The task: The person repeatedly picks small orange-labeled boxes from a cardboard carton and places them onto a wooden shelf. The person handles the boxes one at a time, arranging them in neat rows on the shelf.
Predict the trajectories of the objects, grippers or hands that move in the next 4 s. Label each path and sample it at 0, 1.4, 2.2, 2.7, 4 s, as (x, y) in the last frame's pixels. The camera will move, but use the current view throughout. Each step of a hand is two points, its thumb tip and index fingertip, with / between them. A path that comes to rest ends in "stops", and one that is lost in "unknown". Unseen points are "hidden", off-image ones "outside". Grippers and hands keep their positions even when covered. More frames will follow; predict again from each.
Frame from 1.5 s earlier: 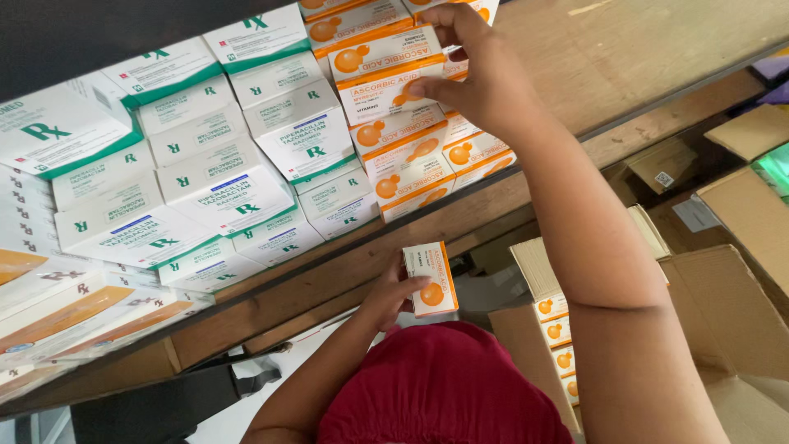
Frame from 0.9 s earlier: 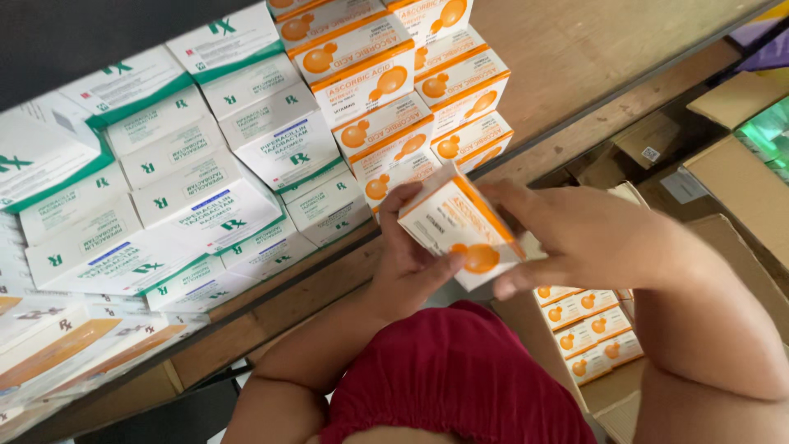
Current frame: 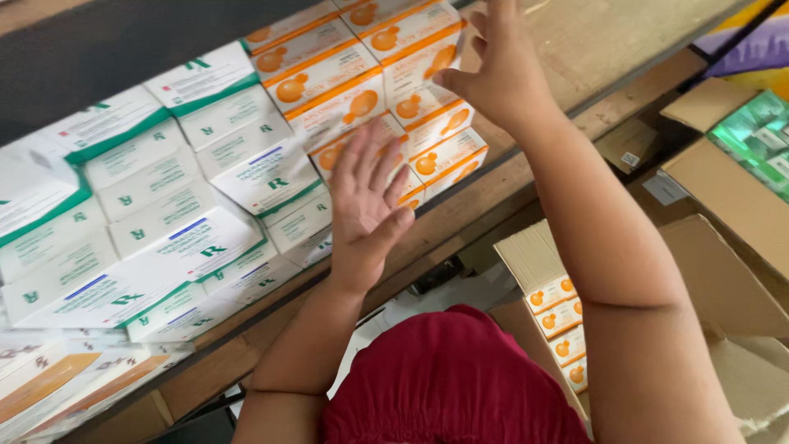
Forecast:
orange and white ascorbic acid box: (417, 52) hidden hidden hidden (397, 38)
orange and white ascorbic acid box: hidden (583, 255) (568, 259) (566, 286) (390, 287)
orange and white ascorbic acid box: hidden hidden (577, 274) (584, 304) (431, 82)
left hand: (408, 214)/(358, 135) (584, 257)/(560, 260) (571, 257)/(562, 269) (565, 295)/(553, 290) (381, 295)/(385, 262)
right hand: (436, 79)/outside (581, 355)/(584, 351) (573, 344)/(572, 340) (580, 303)/(586, 289) (450, 99)/(421, 42)

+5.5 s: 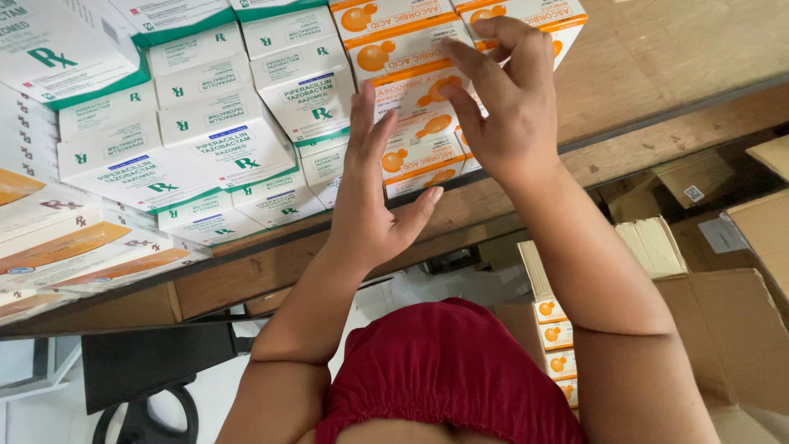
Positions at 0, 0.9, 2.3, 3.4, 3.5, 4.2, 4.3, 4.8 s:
orange and white ascorbic acid box: (409, 67) hidden hidden hidden hidden (369, 39) stops
orange and white ascorbic acid box: hidden hidden (627, 316) (542, 279) (566, 274) (396, 137) (394, 126) (387, 120)
orange and white ascorbic acid box: hidden hidden hidden (619, 309) (665, 292) (515, 87) (504, 76) (500, 82)
left hand: (436, 189)/(392, 119) (539, 282)/(548, 268) (574, 317)/(576, 282) (513, 268)/(512, 255) (527, 267)/(529, 249) (394, 171)/(361, 138) (398, 167)/(364, 138) (385, 149)/(360, 134)
right hand: (447, 85)/(452, 48) (577, 293)/(579, 295) (596, 339)/(594, 332) (592, 322)/(596, 318) (631, 314)/(634, 292) (506, 132)/(506, 86) (501, 127)/(500, 80) (482, 136)/(547, 69)

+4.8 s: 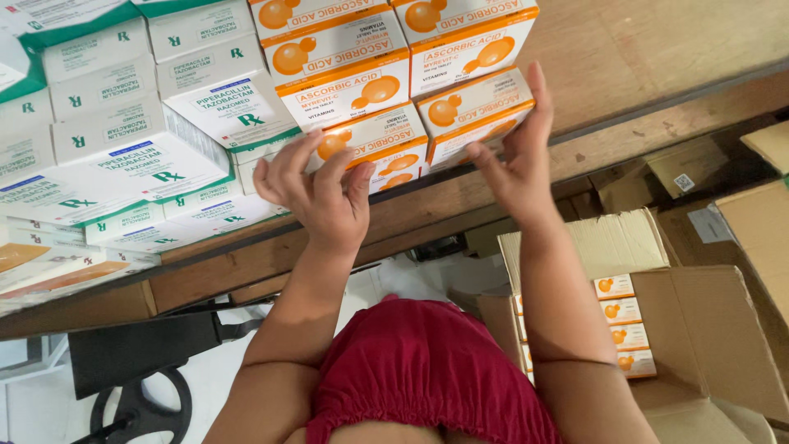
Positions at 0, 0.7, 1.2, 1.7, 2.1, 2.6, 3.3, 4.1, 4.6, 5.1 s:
orange and white ascorbic acid box: (367, 146) (374, 164) stops
orange and white ascorbic acid box: hidden hidden (532, 296) (538, 301) (523, 306) (535, 309) (530, 326) (368, 289) (350, 288) (207, 88)
orange and white ascorbic acid box: hidden hidden (535, 322) (534, 326) (541, 328) (551, 330) (642, 313) hidden hidden hidden
left hand: (370, 166)/(344, 151) (490, 269)/(485, 264) (523, 290)/(523, 272) (532, 294)/(547, 269) (524, 288)/(528, 282) (524, 297)/(521, 295) (505, 336)/(518, 300) (357, 317)/(335, 268) (351, 316)/(303, 274) (249, 170)/(128, 110)
right hand: (470, 146)/(534, 77) (543, 201)/(614, 172) (535, 330)/(545, 333) (513, 315)/(531, 313) (526, 305)/(534, 315) (529, 308)/(550, 317) (633, 328)/(646, 301) unknown

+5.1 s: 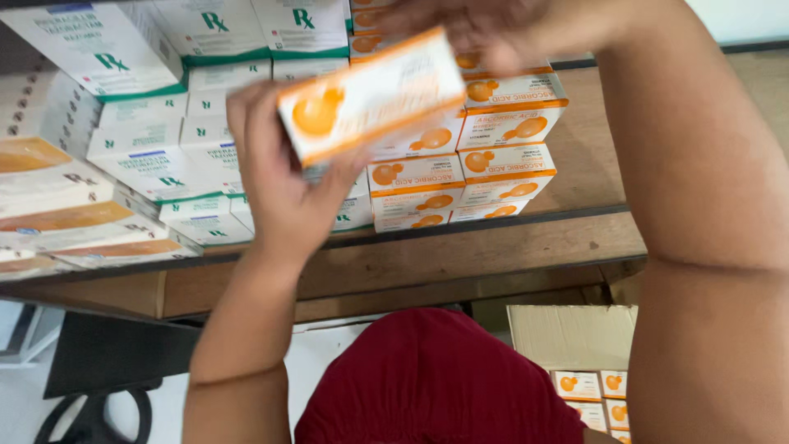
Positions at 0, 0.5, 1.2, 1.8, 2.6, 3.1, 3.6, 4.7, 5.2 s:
orange and white ascorbic acid box: hidden hidden hidden hidden (543, 408) (548, 382) (546, 376) (495, 322) (505, 322)
orange and white ascorbic acid box: hidden hidden hidden hidden (570, 441) (570, 441) (551, 436) (726, 113) hidden
left hand: (367, 156)/(305, 97) (459, 157)/(438, 104) (449, 154)/(439, 115) (504, 337)/(521, 335) (568, 401)/(581, 389) (549, 385)/(553, 366) (546, 380)/(546, 357) (491, 328)/(490, 305) (503, 330)/(494, 301)

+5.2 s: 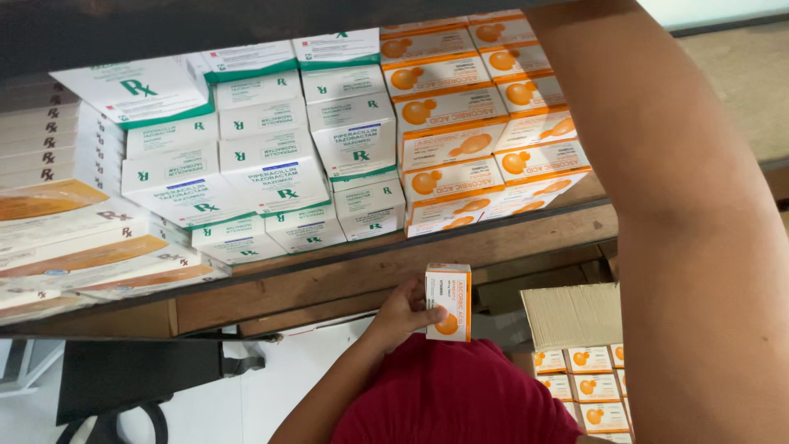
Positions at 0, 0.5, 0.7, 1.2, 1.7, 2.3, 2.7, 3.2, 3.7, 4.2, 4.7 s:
orange and white ascorbic acid box: (449, 302) (473, 298) (489, 237) (621, 6) hidden hidden hidden hidden hidden hidden hidden
orange and white ascorbic acid box: (636, 413) (636, 413) (636, 413) (636, 413) (636, 413) (636, 413) (636, 413) (586, 409) (591, 411) (608, 377) (573, 364)
orange and white ascorbic acid box: (591, 384) (591, 384) (591, 384) (591, 384) (591, 384) (591, 384) (591, 384) (591, 384) (591, 384) (582, 390) (592, 410)
left hand: (444, 311)/(440, 282) (461, 315)/(466, 252) (487, 285)/(467, 192) (411, 285)/(392, 240) (339, 291)/(324, 277) (463, 323)/(477, 299) (532, 366)/(543, 354) (515, 360)/(518, 349) (544, 357)/(545, 337) (547, 361)/(561, 341) (523, 347)/(533, 326)

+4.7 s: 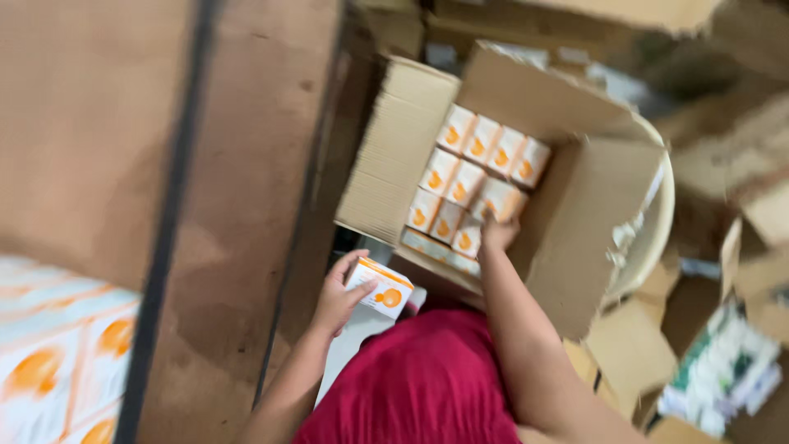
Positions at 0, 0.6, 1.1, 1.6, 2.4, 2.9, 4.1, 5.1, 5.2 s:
orange and white ascorbic acid box: (378, 287) outside outside outside outside hidden hidden hidden hidden
orange and white ascorbic acid box: (498, 201) (149, 245) hidden hidden hidden hidden hidden hidden hidden
orange and white ascorbic acid box: (465, 184) hidden hidden hidden hidden hidden (443, 173) (392, 251) (386, 256)
left hand: (375, 285)/(366, 255) outside/(229, 398) outside outside outside outside (390, 258)/(384, 239) (392, 256)/(376, 229) (386, 261)/(370, 235)
right hand: (487, 204)/(508, 204) (160, 316)/(112, 253) outside unknown

